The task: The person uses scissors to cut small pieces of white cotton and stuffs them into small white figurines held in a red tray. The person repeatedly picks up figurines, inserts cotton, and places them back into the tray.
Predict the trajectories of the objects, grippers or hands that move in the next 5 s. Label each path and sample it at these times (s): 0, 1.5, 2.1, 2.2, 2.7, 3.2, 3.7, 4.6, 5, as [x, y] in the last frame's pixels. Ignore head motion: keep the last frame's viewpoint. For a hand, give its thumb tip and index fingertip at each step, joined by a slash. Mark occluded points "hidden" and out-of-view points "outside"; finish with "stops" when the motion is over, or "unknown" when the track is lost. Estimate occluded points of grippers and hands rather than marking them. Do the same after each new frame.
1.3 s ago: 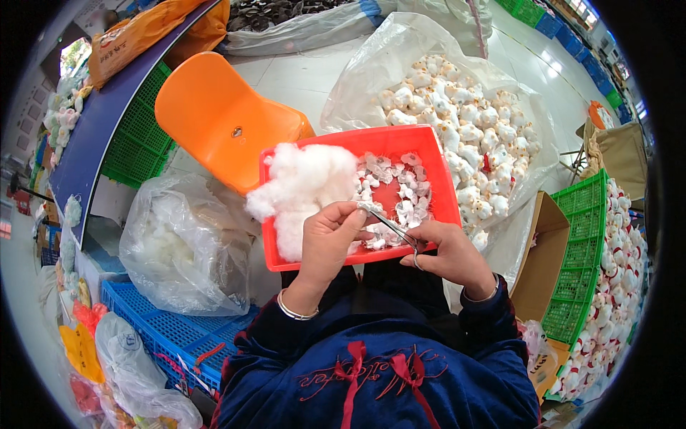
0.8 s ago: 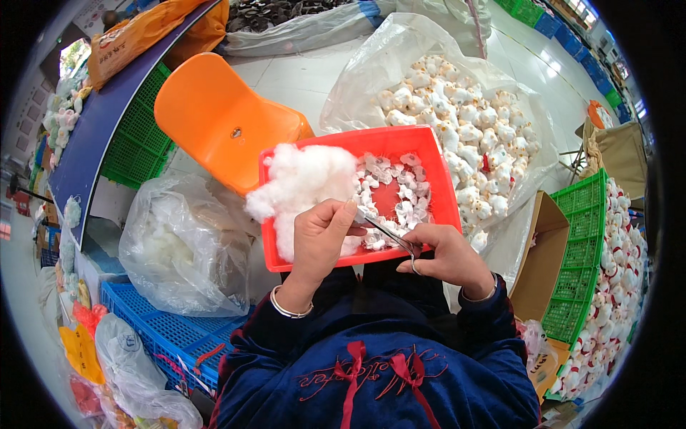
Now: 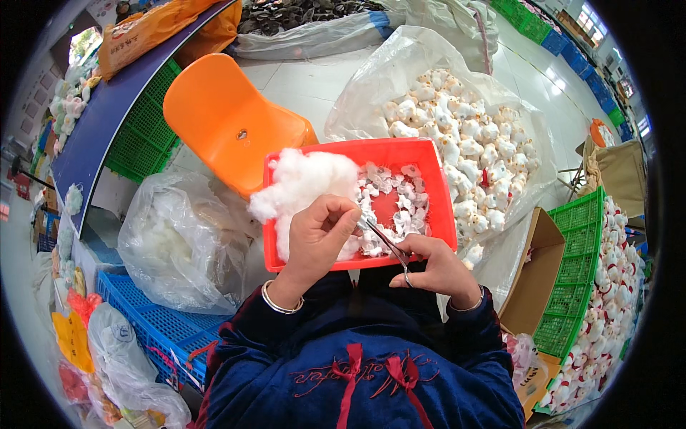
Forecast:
metal scissor-style forceps: [390, 246] [414, 248] [413, 243] [413, 243] [405, 244] [400, 246] [396, 247] [391, 257] [397, 260]
small white fabric figurine piece: [360, 223] [369, 228] [373, 226] [374, 226] [369, 217] [370, 217] [368, 223] [358, 241] [358, 243]
left hand: [353, 214]/[353, 210] [371, 238]/[384, 229] [371, 222]/[361, 235] [371, 221]/[364, 231] [362, 212]/[366, 214] [359, 211]/[366, 214] [357, 216]/[366, 220] [347, 235]/[354, 234] [347, 236]/[353, 238]
right hand: [391, 286]/[397, 255] [430, 284]/[433, 265] [438, 271]/[441, 248] [439, 269]/[442, 245] [417, 277]/[426, 257] [407, 280]/[421, 266] [400, 279]/[409, 258] [401, 294]/[398, 262] [408, 296]/[402, 271]

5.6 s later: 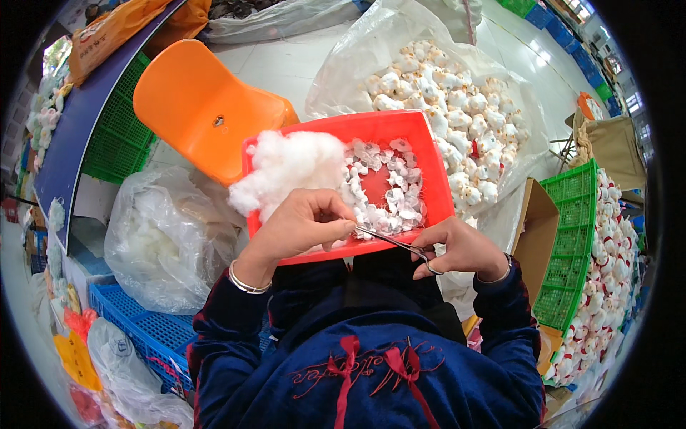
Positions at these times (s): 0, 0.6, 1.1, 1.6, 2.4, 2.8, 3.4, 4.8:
metal scissor-style forceps: [397, 242] [411, 239] [417, 233] [420, 230] [418, 231] [421, 224] [422, 228] [390, 225]
small white fabric figurine piece: [354, 226] [369, 224] [373, 217] [378, 215] [375, 204] [377, 204] [373, 201] [365, 190]
left hand: [346, 222]/[344, 221] [357, 228]/[369, 225] [361, 217]/[378, 210] [373, 215]/[375, 215] [365, 215]/[366, 212] [375, 211]/[375, 184] [358, 205]/[372, 192] [361, 204]/[362, 198]
right hand: [418, 278]/[420, 260] [428, 274]/[430, 256] [439, 270]/[441, 253] [440, 267]/[443, 250] [436, 274]/[445, 260] [436, 263]/[448, 248] [442, 269]/[452, 255] [387, 263]/[401, 249]

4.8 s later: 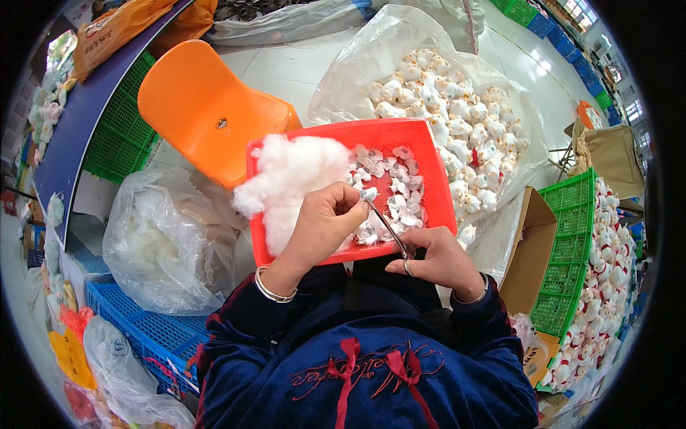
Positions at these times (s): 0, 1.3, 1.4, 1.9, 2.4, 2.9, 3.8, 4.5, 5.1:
metal scissor-style forceps: [391, 231] hidden hidden [413, 214] [382, 222] [416, 190] [403, 217] [396, 219] [400, 216]
small white fabric figurine piece: [368, 195] [319, 219] [319, 219] [325, 192] [328, 163] [333, 176] [358, 200] [328, 176] [354, 200]
small tuft of white cotton: hidden hidden hidden [371, 209] [339, 214] [381, 173] [372, 208] [350, 195] [367, 210]
left hand: [364, 209]/[365, 203] [317, 223]/[314, 221] [318, 224]/[315, 221] [320, 189]/[326, 192] [313, 163]/[322, 160] [319, 178]/[324, 169] [359, 201]/[364, 202] [324, 178]/[337, 173] [355, 206]/[359, 200]
right hand: [389, 268]/[402, 254] [395, 205]/[389, 195] [389, 207]/[385, 201] [430, 253]/[423, 224] [403, 257]/[401, 217] [437, 223]/[439, 205] [430, 241]/[422, 218] [421, 244]/[416, 222] [427, 239]/[419, 217]

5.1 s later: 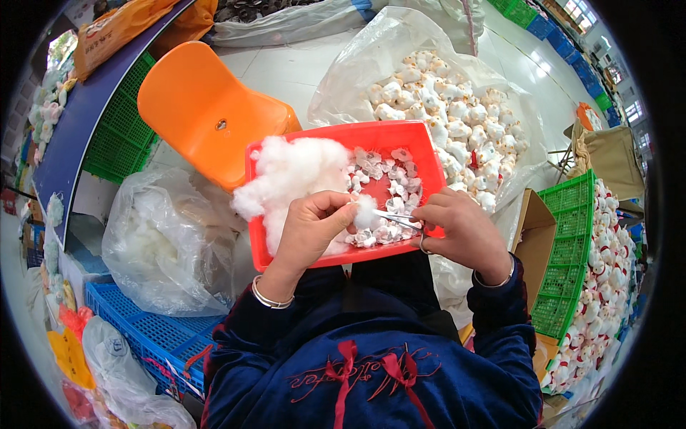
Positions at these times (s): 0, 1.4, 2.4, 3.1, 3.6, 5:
metal scissor-style forceps: [399, 219] [402, 212] [400, 213] [392, 213] [390, 213] [389, 195]
small white fabric figurine piece: [353, 203] [351, 203] [356, 206] [355, 208] [348, 206] [316, 196]
small tuft of white cotton: [366, 212] [363, 209] [366, 211] [361, 204] [353, 202] hidden
left hand: [354, 209]/[358, 203] [347, 205]/[350, 199] [353, 214]/[357, 203] [349, 208]/[353, 202] [339, 205]/[345, 201] [315, 196]/[317, 193]
right hand: [425, 242]/[417, 220] [432, 233]/[428, 212] [433, 241]/[427, 218] [425, 239]/[418, 214] [415, 245]/[409, 209] [419, 220]/[409, 189]

